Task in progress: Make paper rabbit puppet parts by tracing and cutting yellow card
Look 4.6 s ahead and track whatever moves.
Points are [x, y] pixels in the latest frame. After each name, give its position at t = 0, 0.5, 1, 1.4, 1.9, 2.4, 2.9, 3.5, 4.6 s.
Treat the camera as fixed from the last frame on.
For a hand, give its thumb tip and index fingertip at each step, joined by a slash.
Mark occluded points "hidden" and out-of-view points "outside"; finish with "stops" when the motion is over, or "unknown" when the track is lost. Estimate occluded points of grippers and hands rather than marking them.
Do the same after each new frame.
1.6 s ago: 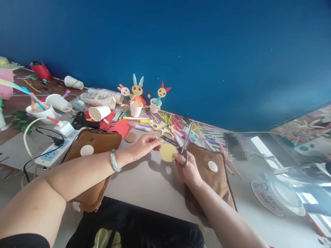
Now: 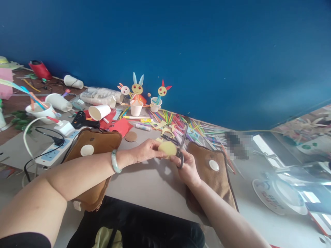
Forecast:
black-handled scissors: [182, 147] [183, 147] [184, 146] [182, 147] [180, 147] [180, 147] [173, 152] [167, 154] [167, 153]
yellow card circle: [168, 149] [171, 147] [172, 147] [170, 147] [166, 149] [165, 148] [157, 134] [157, 139] [157, 140]
left hand: [170, 156]/[168, 157] [171, 151]/[163, 154] [170, 152]/[162, 153] [170, 153]/[160, 152] [170, 153]/[168, 153] [170, 154]/[166, 155] [165, 136]/[162, 138] [165, 141]/[162, 139] [164, 141]/[162, 140]
right hand: [169, 157]/[170, 156] [171, 155]/[174, 159] [172, 155]/[174, 159] [170, 157]/[173, 159] [168, 158]/[171, 160] [168, 156]/[172, 160] [171, 160]/[166, 162] [164, 162]/[162, 165] [160, 160]/[167, 166]

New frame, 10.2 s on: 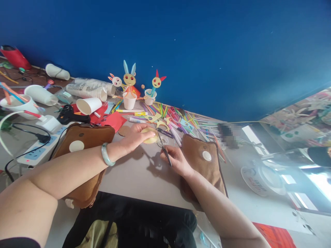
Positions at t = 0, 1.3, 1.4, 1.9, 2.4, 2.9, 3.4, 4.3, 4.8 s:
black-handled scissors: [163, 146] [164, 145] [164, 145] [163, 145] [172, 139] [172, 138] [173, 139] [175, 140] [179, 141]
yellow card circle: [150, 136] [150, 135] [150, 135] [150, 135] [152, 136] [159, 142] [162, 144] [160, 134] [141, 101]
left hand: [156, 133]/[155, 135] [155, 132]/[150, 135] [154, 132]/[151, 136] [154, 132]/[148, 135] [155, 131]/[154, 136] [164, 142]/[161, 142] [163, 140]/[159, 143] [159, 133]/[156, 132] [142, 102]/[136, 102]
right hand: [159, 153]/[167, 159] [160, 152]/[168, 159] [160, 152]/[168, 158] [159, 152]/[168, 159] [169, 143]/[170, 154] [166, 145]/[169, 152] [164, 148]/[169, 150] [167, 142]/[171, 147] [174, 139]/[175, 148]

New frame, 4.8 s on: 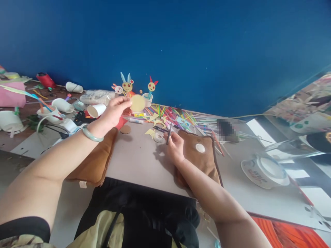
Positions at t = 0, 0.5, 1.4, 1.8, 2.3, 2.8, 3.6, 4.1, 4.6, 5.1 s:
black-handled scissors: [169, 134] [177, 126] [164, 131] [161, 131] [171, 131] [170, 131] [165, 132] [167, 131] [155, 137] [148, 142]
yellow card circle: [137, 103] [129, 139] [167, 114] [183, 105] [183, 105] hidden hidden [167, 104] [133, 134] [133, 137]
left hand: [134, 102]/[130, 104] [130, 136]/[127, 136] [127, 133]/[127, 127] [141, 121]/[144, 117] [175, 107]/[177, 105] [187, 104]/[188, 106] [186, 105]/[185, 108] [162, 104]/[164, 102] [126, 132]/[127, 137] [124, 144]/[131, 145]
right hand: [164, 132]/[167, 140] [170, 127]/[172, 137] [161, 135]/[167, 141] [160, 136]/[167, 142] [168, 135]/[173, 142] [167, 134]/[172, 141] [162, 136]/[168, 141] [165, 136]/[169, 141] [156, 140]/[160, 142] [152, 147]/[155, 148]

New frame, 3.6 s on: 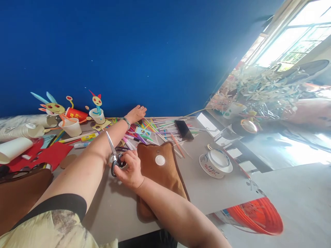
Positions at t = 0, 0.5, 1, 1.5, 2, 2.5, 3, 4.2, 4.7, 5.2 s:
black-handled scissors: [114, 155] [118, 153] [108, 162] [100, 172] [99, 176] [96, 176] [96, 176] [115, 154] [126, 143] [109, 163]
yellow card circle: hidden [118, 117] [79, 167] [76, 173] [81, 170] [81, 170] [81, 170] hidden hidden hidden
brown cardboard circle: [68, 161] [68, 161] [68, 161] [68, 161] [68, 160] [69, 158] [74, 166] [78, 164] hidden hidden
left hand: [142, 114]/[143, 116] [114, 119]/[116, 116] [66, 168]/[72, 173] [61, 188]/[76, 183] [72, 168]/[75, 169] [64, 164]/[74, 153] [73, 173]/[81, 160] [65, 177]/[83, 163] [104, 156]/[107, 153] [104, 157]/[102, 159]
right hand: [111, 163]/[121, 166] [117, 160]/[122, 164] [110, 166]/[115, 167] [107, 176]/[112, 175] [105, 180]/[110, 182] [104, 181]/[109, 183] [104, 181]/[109, 182] [117, 162]/[120, 158] [120, 152]/[128, 148] [113, 169]/[115, 163]

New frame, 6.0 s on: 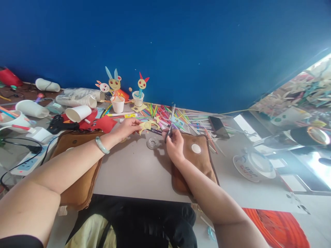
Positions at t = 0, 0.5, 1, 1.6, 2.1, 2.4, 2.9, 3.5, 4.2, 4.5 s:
black-handled scissors: [171, 126] [171, 130] [165, 132] [164, 135] [165, 131] [170, 125] [174, 126] hidden hidden hidden
pointed yellow card scrap: [146, 125] [146, 124] [150, 133] [148, 132] [141, 147] stops
left hand: [143, 128]/[142, 126] [142, 125]/[141, 125] [148, 133]/[151, 131] [145, 132]/[145, 132] [138, 141]/[139, 143] [139, 141]/[139, 142] [137, 144]/[139, 145] [138, 144]/[139, 144] [137, 144]/[138, 147] [138, 145]/[139, 147]
right hand: [164, 132]/[167, 134] [161, 134]/[157, 131] [156, 138]/[154, 131] [159, 138]/[157, 134] [161, 134]/[162, 134] [171, 131]/[175, 133] [180, 133]/[180, 130] [151, 126]/[149, 120] [147, 113]/[148, 114] [146, 111]/[146, 110]

